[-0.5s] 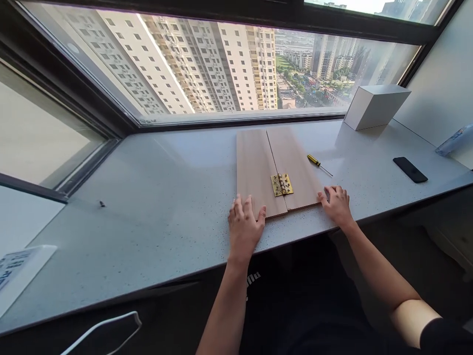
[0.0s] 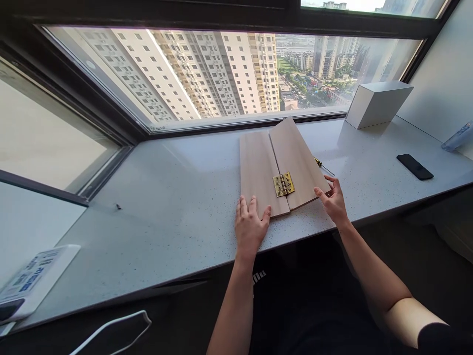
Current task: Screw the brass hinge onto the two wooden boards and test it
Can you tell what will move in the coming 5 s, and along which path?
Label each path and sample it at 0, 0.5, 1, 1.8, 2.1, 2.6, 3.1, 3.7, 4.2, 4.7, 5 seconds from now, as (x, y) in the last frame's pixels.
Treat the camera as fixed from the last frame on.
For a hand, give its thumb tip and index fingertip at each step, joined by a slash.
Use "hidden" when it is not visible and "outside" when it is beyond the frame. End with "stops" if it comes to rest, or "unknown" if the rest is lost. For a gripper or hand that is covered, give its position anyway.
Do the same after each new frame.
two wooden boards joined by a brass hinge: (279, 171) (273, 171) (276, 169) (279, 172) (280, 171) (279, 168) (291, 162) (280, 168) stops
left hand: (267, 206)/(253, 197) (266, 207)/(251, 199) (263, 206)/(233, 207) (260, 207)/(237, 206) (253, 206)/(238, 202) (261, 192)/(236, 182) (299, 184)/(293, 163) (275, 182)/(264, 169) (255, 196)/(241, 193) (253, 207)/(242, 208) (254, 207)/(242, 208)
right hand: (314, 187)/(321, 177) (285, 189)/(285, 164) (291, 186)/(297, 166) (316, 187)/(319, 185) stops

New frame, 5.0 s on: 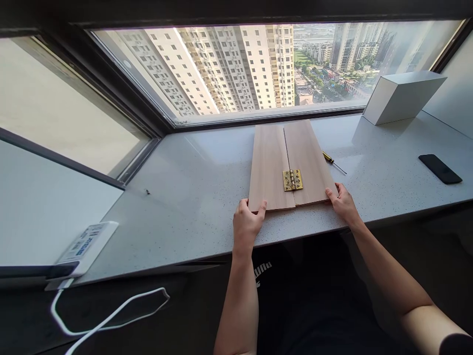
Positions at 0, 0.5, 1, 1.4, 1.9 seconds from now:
yellow and black screwdriver: (333, 163) (333, 163) (333, 163) (333, 163) (316, 154)
left hand: (264, 200)/(253, 201) (266, 200)/(251, 205) (264, 199)/(249, 206) (265, 201)/(249, 204) (273, 209)/(255, 187)
right hand: (326, 187)/(327, 185) (324, 188)/(326, 188) (321, 187)/(326, 189) (330, 172)/(335, 169) (313, 162)/(317, 157)

